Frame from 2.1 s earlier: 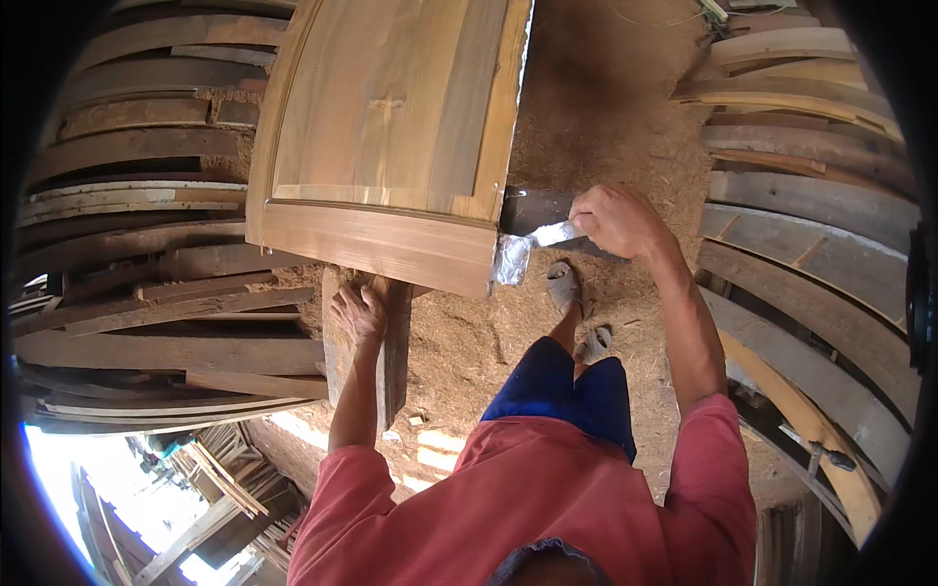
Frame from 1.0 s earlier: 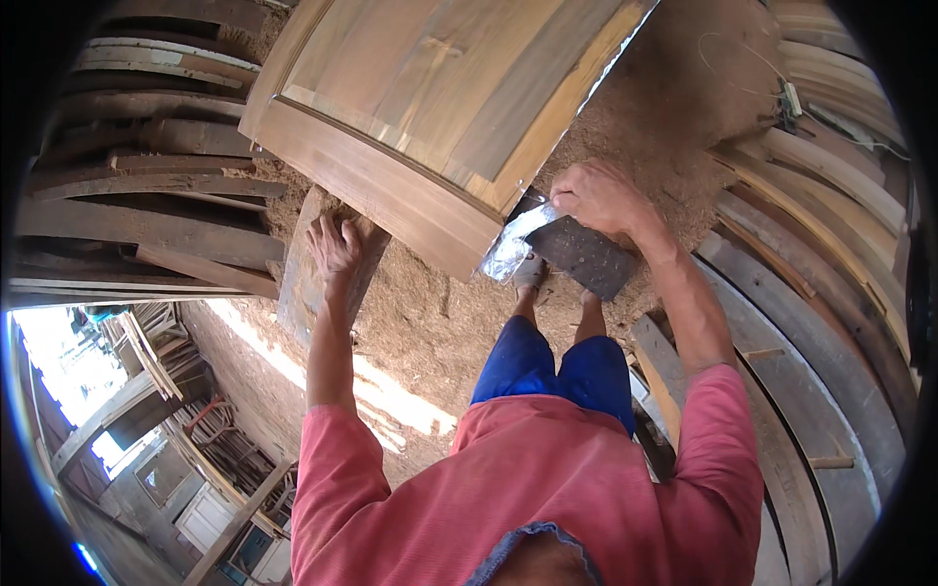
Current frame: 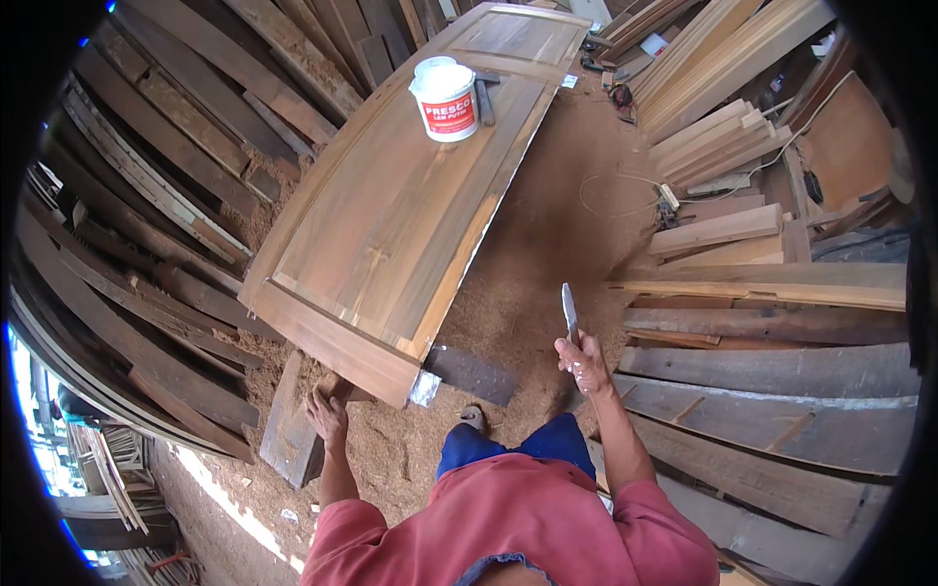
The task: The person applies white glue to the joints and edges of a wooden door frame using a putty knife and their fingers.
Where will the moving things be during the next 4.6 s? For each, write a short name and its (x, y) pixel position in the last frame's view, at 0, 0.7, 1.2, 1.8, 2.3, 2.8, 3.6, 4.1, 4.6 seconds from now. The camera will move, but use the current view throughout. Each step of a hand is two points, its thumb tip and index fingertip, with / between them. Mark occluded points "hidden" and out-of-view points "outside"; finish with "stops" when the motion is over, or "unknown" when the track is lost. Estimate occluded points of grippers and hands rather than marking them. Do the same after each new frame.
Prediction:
glue-covered putty knife: (570, 315) (651, 223) (641, 188) (580, 160) hidden hidden hidden hidden (576, 146)
left hand: (330, 398)/(314, 387) (353, 343)/(340, 343) (381, 222)/(368, 224) (349, 172)/(336, 173) (327, 154)/(312, 160) (333, 148)/(328, 159) (327, 155)/(322, 163) (309, 155)/(321, 161) (582, 186)/(578, 192)
right hand: (558, 344)/(566, 351) (664, 224)/(649, 227) (629, 177)/(625, 186) (574, 138)/(562, 151) (568, 140)/(562, 153) (554, 133)/(553, 136) (553, 131)/(551, 132) (561, 143)/(553, 149) (609, 215)/(605, 218)

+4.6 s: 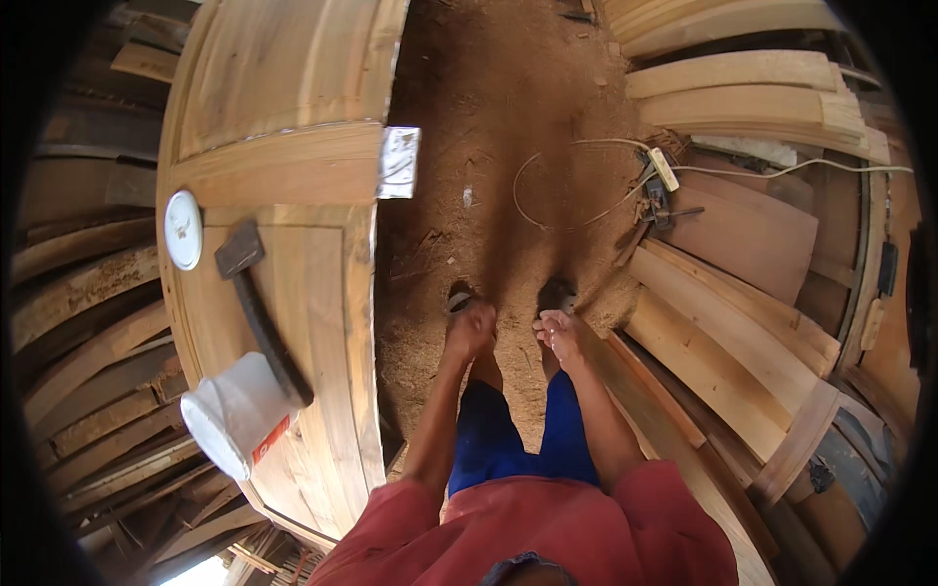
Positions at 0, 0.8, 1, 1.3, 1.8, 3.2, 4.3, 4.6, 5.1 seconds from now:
glue-covered putty knife: (467, 193) (459, 189) (484, 211) (546, 273) (580, 320) (335, 574) (316, 564) (321, 551) (338, 564)
left hand: (490, 314)/(487, 312) (457, 176)/(446, 175) (488, 211)/(487, 206) (523, 317)/(536, 305) (518, 424)/(510, 407) (379, 567)/(383, 567) (356, 559)/(361, 555) stops
right hand: (544, 318)/(540, 315) (568, 330)/(569, 322) (539, 320)/(536, 317) (554, 299)/(535, 294) (601, 309)/(604, 301) (336, 556)/(333, 547) (319, 554)/(311, 548) (326, 536)/(324, 532) (342, 552)/(340, 549)

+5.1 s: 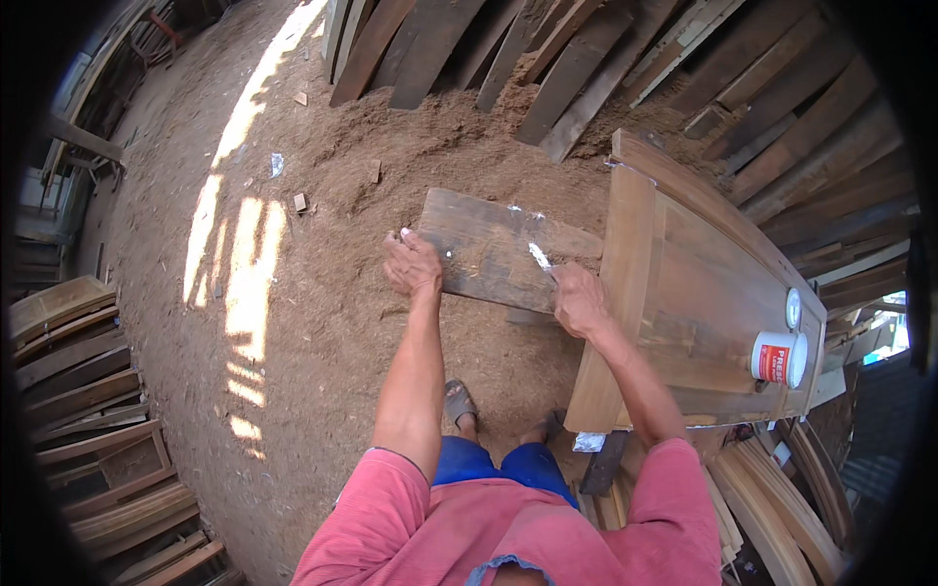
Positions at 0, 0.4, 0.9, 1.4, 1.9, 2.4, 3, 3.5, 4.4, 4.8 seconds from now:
glue-covered putty knife: (544, 262) (573, 221) (514, 204) (542, 166) (502, 207) (510, 299) (639, 449) (701, 459) (793, 353) (783, 334)
left hand: (408, 232)/(392, 237) (408, 232)/(394, 238) (410, 233)/(395, 236) (410, 247)/(395, 250) (403, 231)/(389, 236) (399, 224)/(387, 227) (395, 230)/(377, 224) (593, 307)/(577, 277) (574, 320)/(562, 291) (570, 323)/(561, 294)
right hand: (562, 283)/(553, 270) (583, 227)/(578, 217) (533, 204)/(528, 198) (557, 175)/(554, 162) (523, 227)/(516, 220) (547, 311)/(538, 295) (641, 470)/(641, 462) (693, 479)/(694, 472) (798, 361)/(798, 358) (788, 340)/(786, 339)

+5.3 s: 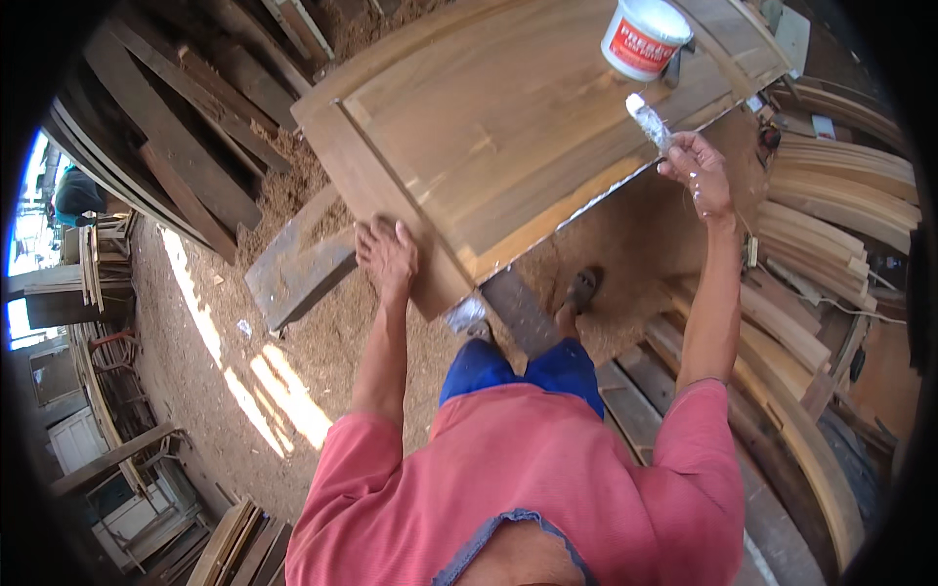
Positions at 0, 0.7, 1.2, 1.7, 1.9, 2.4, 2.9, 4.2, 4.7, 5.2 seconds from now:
glue-covered putty knife: (652, 126) (475, 328) (476, 324) (431, 342) (433, 346) (423, 320) (429, 298) (416, 315) (453, 344) (482, 309)
left hand: (397, 228)/(368, 220) (403, 218)/(370, 209) (411, 208)/(382, 187) (414, 208)/(387, 182) (413, 211)/(387, 180) (400, 207)/(398, 197) (395, 210)/(390, 201) (394, 213)/(391, 199) (391, 208)/(385, 187) (403, 221)/(385, 192)
right hand: (663, 151)/(658, 142) (486, 349)/(486, 334) (480, 347)/(482, 334) (440, 361)/(444, 350) (436, 367)/(438, 356) (421, 342)/(420, 326) (421, 327)/(423, 309) (421, 333)/(410, 320) (453, 365)/(457, 353) (495, 337)/(491, 322)

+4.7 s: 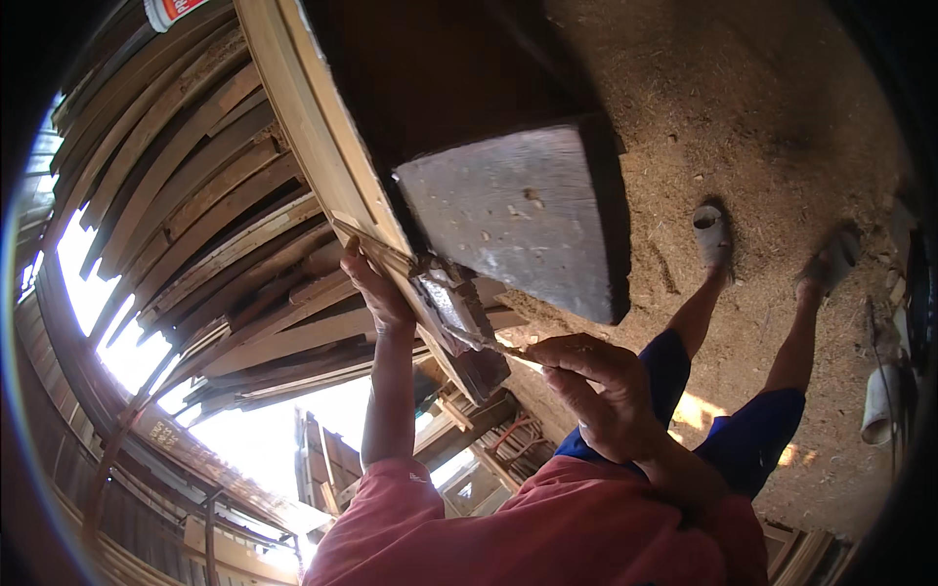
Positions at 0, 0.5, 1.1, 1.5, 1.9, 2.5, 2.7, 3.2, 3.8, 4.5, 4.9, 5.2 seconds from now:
glue-covered putty knife: (506, 350) (431, 279) (457, 264) (531, 342) (523, 361) (536, 352) (562, 353) hidden hidden hidden hidden hidden
left hand: (341, 265)/(361, 234) (374, 249)/(371, 233) (387, 233)/(379, 219) (390, 223)/(381, 212) (394, 216)/(384, 208) (400, 206)/(390, 196) (405, 207)/(394, 199) (394, 176)/(390, 182) unknown
right hand: (550, 379)/(534, 357) (486, 311)/(467, 282) (501, 306)/(496, 271) (568, 389)/(554, 363) (559, 401)/(541, 374) (564, 380)/(562, 352) (603, 416)/(604, 365) unknown

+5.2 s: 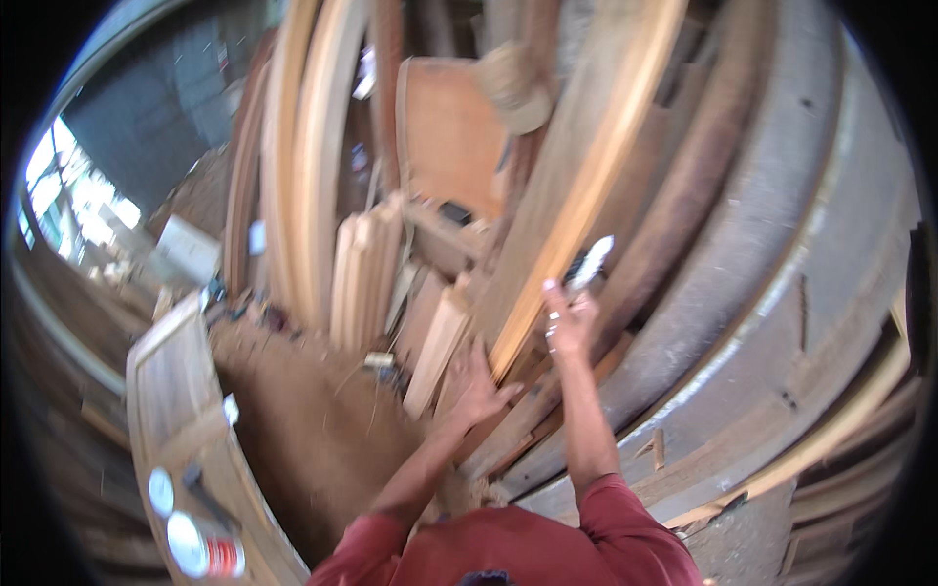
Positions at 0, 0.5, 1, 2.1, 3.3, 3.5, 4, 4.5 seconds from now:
glue-covered putty knife: (589, 267) (484, 279) (382, 293) (304, 522) (284, 570) (281, 553) (228, 495) (217, 509)
long grooved wooden door stile: (564, 220) (496, 245) (358, 315) outside outside outside (323, 533) (308, 531)
left hand: (514, 384)/(472, 337) (452, 384)/(411, 337) (390, 421)/(356, 385) (251, 562)/(257, 531) outside outside outside outside
right hand: (549, 281)/(551, 285) (472, 287)/(463, 267) (378, 341)/(373, 343) (325, 529)/(340, 529) (297, 571)/(312, 558) (294, 551)/(293, 536) (241, 484)/(235, 475) (226, 498)/(218, 490)

